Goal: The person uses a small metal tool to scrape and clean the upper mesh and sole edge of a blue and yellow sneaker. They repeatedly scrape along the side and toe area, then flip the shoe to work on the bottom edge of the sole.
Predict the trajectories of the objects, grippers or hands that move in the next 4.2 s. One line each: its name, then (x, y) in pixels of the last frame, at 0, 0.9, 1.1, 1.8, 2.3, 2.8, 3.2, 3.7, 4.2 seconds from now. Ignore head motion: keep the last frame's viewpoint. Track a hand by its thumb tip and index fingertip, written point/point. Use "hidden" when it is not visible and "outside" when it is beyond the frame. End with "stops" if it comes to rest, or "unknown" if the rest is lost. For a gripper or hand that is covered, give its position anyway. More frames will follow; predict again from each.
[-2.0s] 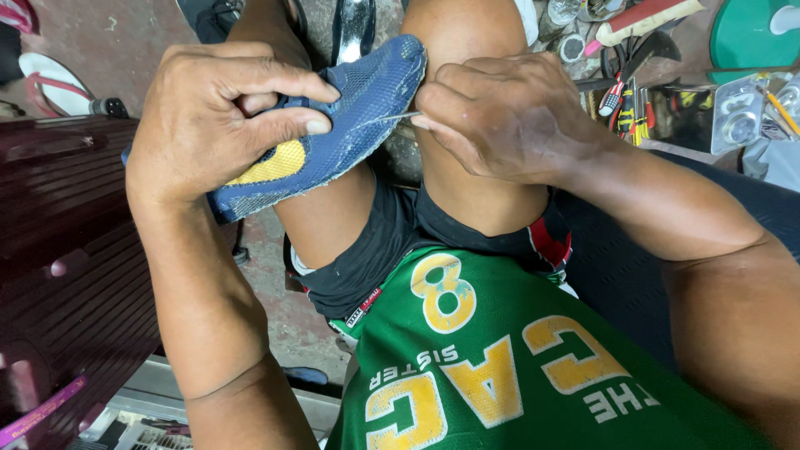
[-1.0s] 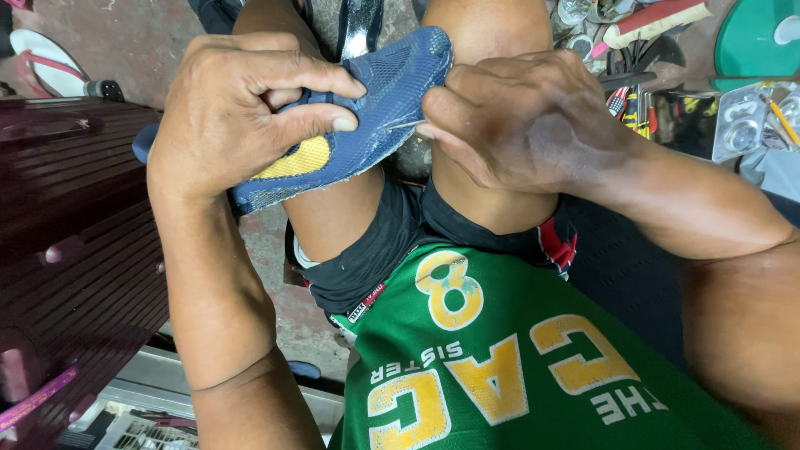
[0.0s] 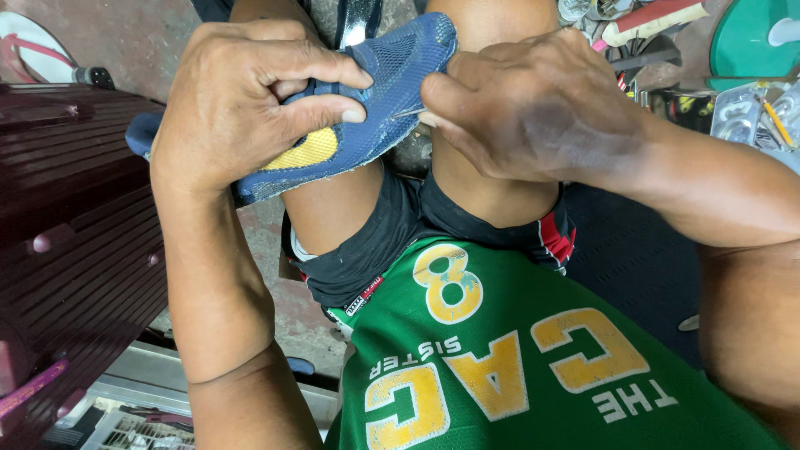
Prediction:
small metal scraping tool: (411, 112) (415, 129) (426, 112) (413, 121) (405, 118) (404, 111) (407, 118) (412, 131) (411, 122)
left hand: (364, 120)/(355, 73) (357, 125)/(353, 78) (358, 123)/(348, 76) (358, 116)/(352, 71) (361, 114)/(354, 69) (360, 118)/(354, 73) (361, 118)/(362, 77) (368, 123)/(370, 82) (367, 127)/(369, 83)
right hand: (433, 124)/(461, 100) (440, 121)/(460, 106) (444, 121)/(456, 89) (455, 132)/(435, 112) (451, 118)/(428, 101) (419, 154)/(451, 89) (417, 157)/(447, 88) (423, 161)/(436, 93) (423, 160)/(440, 85)

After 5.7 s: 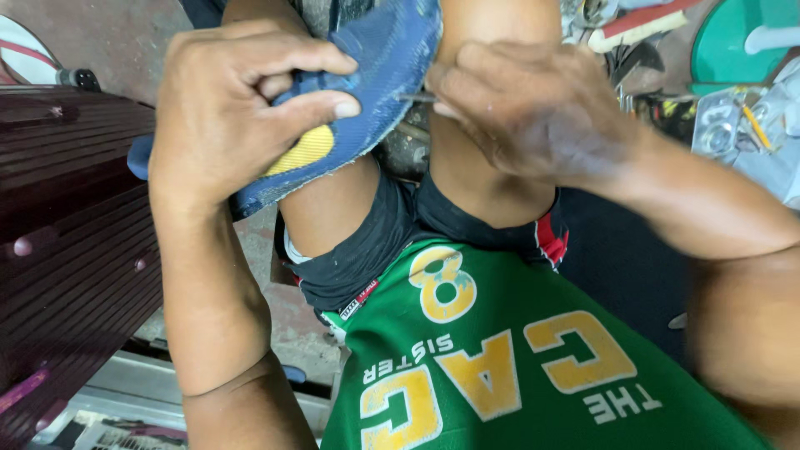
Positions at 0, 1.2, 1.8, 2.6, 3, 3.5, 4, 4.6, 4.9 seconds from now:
blue and yellow sneaker: (328, 132) (332, 115) (331, 117) (328, 122) (335, 121) (339, 122) (339, 121) (337, 117) (337, 113)
small metal scraping tool: (419, 98) (413, 91) (408, 108) (411, 97) (413, 102) (414, 108) (418, 103) (416, 104) (405, 107)
left hand: (351, 114)/(335, 59) (363, 90)/(353, 47) (372, 92)/(358, 47) (366, 98)/(354, 55) (373, 102)/(363, 58) (373, 106)/(365, 61) (372, 103)/(364, 60) (369, 101)/(360, 61) (373, 95)/(363, 57)
right hand: (440, 111)/(445, 83) (430, 113)/(445, 98) (427, 119)/(445, 107) (417, 119)/(458, 95) (417, 122)/(455, 93) (419, 130)/(448, 95) (422, 135)/(457, 89) (419, 129)/(451, 92) (426, 107)/(451, 95)

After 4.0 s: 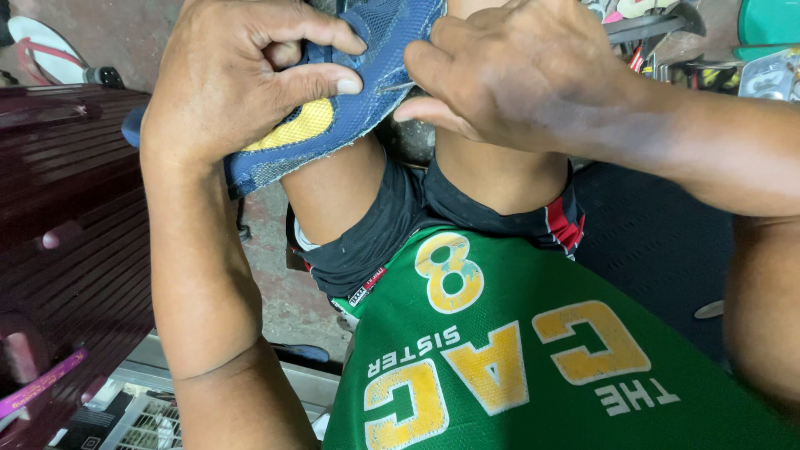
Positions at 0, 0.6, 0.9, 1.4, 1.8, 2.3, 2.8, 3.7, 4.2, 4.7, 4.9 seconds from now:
blue and yellow sneaker: (322, 110) (321, 106) (320, 102) (318, 99) (318, 97) (317, 97) (319, 97) (326, 96) (326, 93) (325, 86) (304, 101)
small metal scraping tool: (402, 86) (400, 87) (392, 91) (391, 88) (390, 88) (389, 94) (392, 100) (403, 83) (398, 97) (389, 104) (416, 63)
left hand: (356, 89)/(345, 43) (353, 87)/(341, 45) (356, 80)/(343, 40) (353, 74)/(341, 35) (352, 72)/(341, 36) (353, 71)/(339, 34) (352, 70)/(340, 33) (357, 69)/(341, 29) (357, 65)/(344, 25) (350, 61)/(337, 24) (317, 83)/(307, 20)
right hand: (410, 121)/(443, 68) (406, 114)/(437, 72) (415, 90)/(440, 75) (412, 97)/(440, 75) (406, 96)/(429, 69) (418, 82)/(441, 75) (420, 87)/(445, 82) (416, 99)/(433, 78) (418, 104)/(429, 83) (408, 120)/(421, 102) (433, 79)/(459, 77)

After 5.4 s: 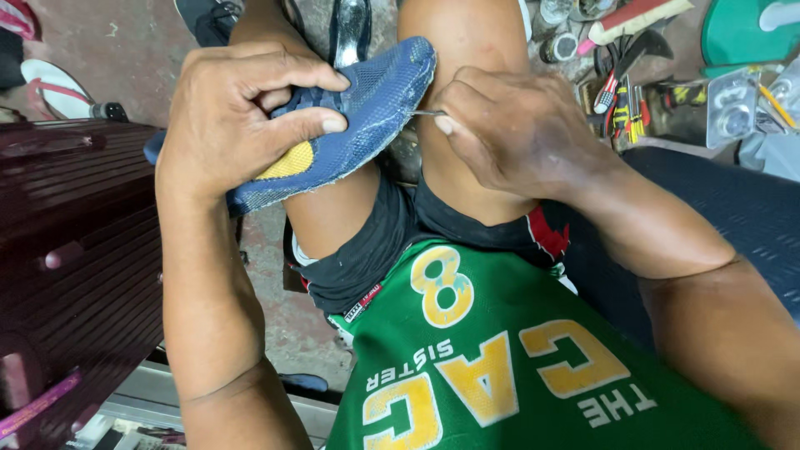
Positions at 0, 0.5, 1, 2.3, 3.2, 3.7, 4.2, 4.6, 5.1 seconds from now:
blue and yellow sneaker: (319, 146) (325, 146) (325, 130) (411, 165) (417, 161) (420, 162) stops
small metal scraping tool: (428, 114) (404, 125) (383, 160) (443, 103) (440, 98) (447, 99) (452, 105) (451, 97) (455, 104)
left hand: (341, 130)/(329, 79) (339, 126)/(330, 76) (339, 105)/(329, 62) (382, 16)/(401, 49) (393, 13)/(404, 48) (398, 17)/(406, 50) (399, 16)/(409, 50) (400, 16)/(410, 49) (406, 10)/(411, 44)
right hand: (443, 126)/(459, 112) (425, 141)/(436, 124) (414, 165)/(422, 149) (457, 119)/(487, 101) (461, 127)/(485, 106) (471, 129)/(495, 104) (472, 128)/(495, 105) (470, 124)/(497, 102) (481, 128)/(503, 107)

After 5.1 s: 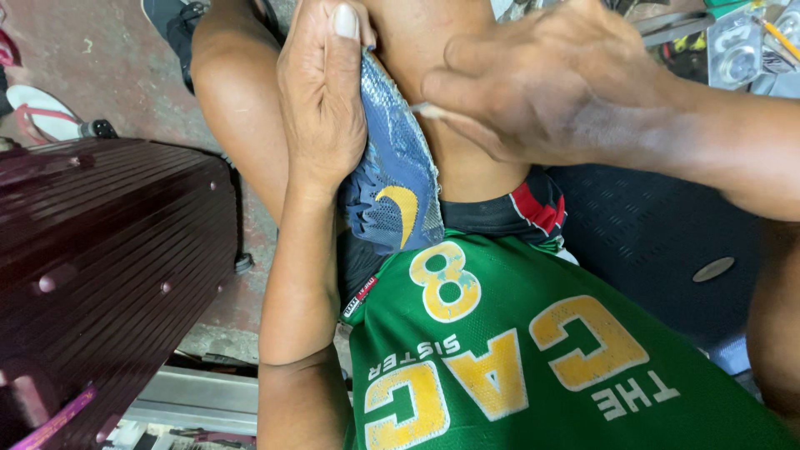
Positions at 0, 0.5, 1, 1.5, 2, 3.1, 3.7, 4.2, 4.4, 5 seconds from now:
blue and yellow sneaker: (392, 165) (396, 165) (397, 164) (389, 171) (399, 185) (326, 231) (337, 242) (318, 223) (306, 212) (208, 74)
small metal scraping tool: (412, 108) (417, 109) (419, 134) (407, 114) (412, 100) (401, 163) (398, 181) (322, 192) (333, 173) (399, 140)
left hand: (344, 14)/(361, 47) (352, 18)/(365, 39) (342, 17)/(359, 42) (327, 25)/(361, 53) (336, 55)/(384, 88) (149, 230)/(228, 178) (265, 277)/(249, 271) (307, 256)/(275, 221) (280, 260)/(262, 218) (254, 246)/(208, 205)
right hand: (443, 129)/(463, 104) (453, 127)/(462, 102) (431, 135)/(459, 108) (433, 132)/(458, 101) (456, 110)/(454, 88) (365, 232)/(353, 168) (369, 226)/(339, 185) (343, 224)/(292, 199) (320, 238)/(290, 172) (366, 175)/(374, 171)

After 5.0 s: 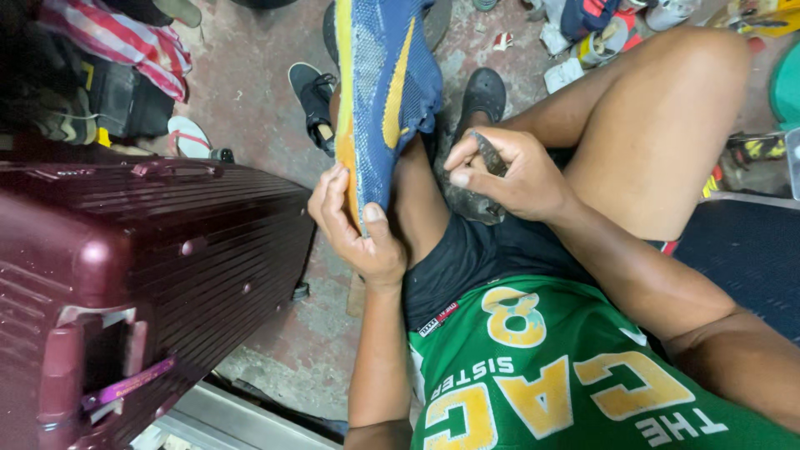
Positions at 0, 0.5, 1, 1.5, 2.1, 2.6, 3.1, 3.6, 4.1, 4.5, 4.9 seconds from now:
blue and yellow sneaker: (381, 81) (357, 97) (321, 98) (340, 72) (353, 71) (347, 74) (355, 78) (350, 86) (354, 84) (344, 83) (340, 79)
small metal scraping tool: (489, 155) (419, 110) (410, 120) (465, 122) (473, 141) (467, 133) (467, 131) (467, 136) (466, 130) (464, 124) (463, 114)
left hand: (370, 203)/(342, 171) (338, 194)/(328, 156) (364, 182)/(330, 163) (424, 153)/(414, 141) (357, 112)/(355, 111) (347, 116)/(337, 122) (320, 119)/(324, 109) (334, 131)/(326, 132) (335, 120)/(336, 116) (347, 120)/(334, 103) (338, 110)/(329, 105)
right hand: (457, 176)/(462, 177) (386, 127)/(391, 126) (382, 159)/(378, 124) (445, 169)/(433, 102) (439, 184)/(431, 122) (437, 181)/(426, 118) (435, 180)/(423, 118) (434, 182)/(419, 126) (433, 176)/(421, 118) (434, 170)/(422, 112) (428, 163)/(422, 110)

